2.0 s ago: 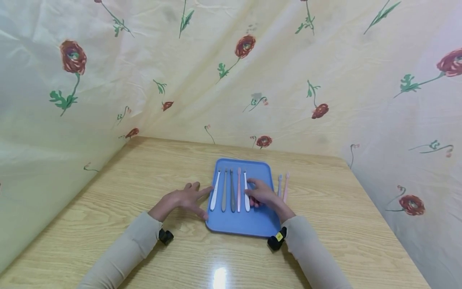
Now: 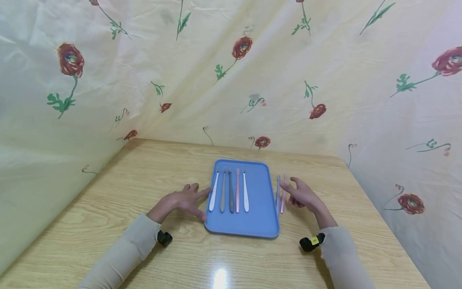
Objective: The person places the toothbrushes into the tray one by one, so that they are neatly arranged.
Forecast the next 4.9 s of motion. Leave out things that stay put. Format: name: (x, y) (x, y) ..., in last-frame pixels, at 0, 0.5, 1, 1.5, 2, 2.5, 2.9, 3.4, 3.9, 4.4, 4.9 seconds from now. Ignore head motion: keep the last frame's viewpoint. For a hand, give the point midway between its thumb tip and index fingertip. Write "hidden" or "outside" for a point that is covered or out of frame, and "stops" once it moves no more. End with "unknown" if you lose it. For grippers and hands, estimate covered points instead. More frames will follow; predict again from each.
pink toothbrush: (284, 193) (284, 193) (285, 193) (289, 195) (292, 195) (292, 195) (292, 195) (292, 194) (291, 187) (289, 183) (279, 179)
right hand: (294, 180) (296, 190) (296, 192) (298, 192) (298, 192) (299, 193) (298, 194) (297, 192) (297, 185) (294, 180) (285, 176)

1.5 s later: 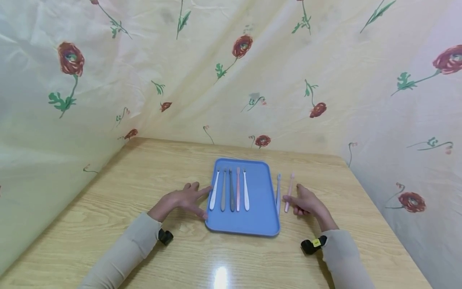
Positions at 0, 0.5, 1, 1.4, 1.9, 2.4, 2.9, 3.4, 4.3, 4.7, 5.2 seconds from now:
pink toothbrush: (289, 193) (293, 194) (292, 194) (292, 194) (292, 192) (292, 186) (290, 181) (280, 178) (261, 184) (257, 186) (256, 188)
right hand: (299, 191) (298, 191) (299, 192) (299, 193) (298, 191) (298, 184) (295, 179) (285, 175) (266, 181) (263, 183) (261, 185)

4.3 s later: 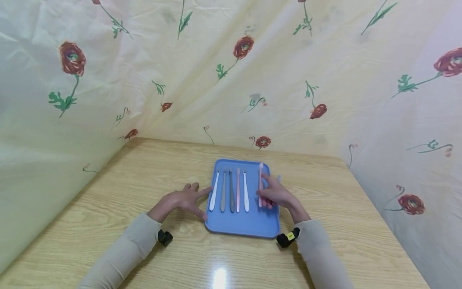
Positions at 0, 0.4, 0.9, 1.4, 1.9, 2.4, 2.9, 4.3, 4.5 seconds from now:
right hand: (266, 182) (263, 184) (261, 186) (260, 187) (259, 187) (274, 173) (289, 175) (295, 193) (295, 194)

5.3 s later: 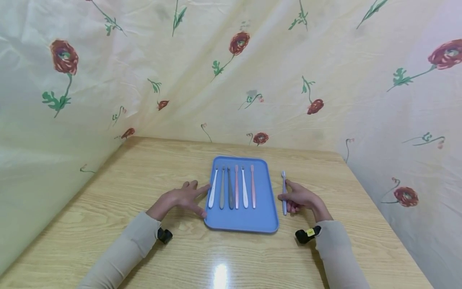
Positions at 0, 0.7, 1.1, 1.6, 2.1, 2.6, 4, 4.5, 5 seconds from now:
light blue toothbrush: (284, 193) (285, 189) (288, 184) (280, 183) (270, 184) (268, 185) (261, 188) stops
right hand: (289, 188) (291, 183) (293, 178) (285, 177) (275, 178) (272, 178) (267, 181) (266, 182) (270, 178)

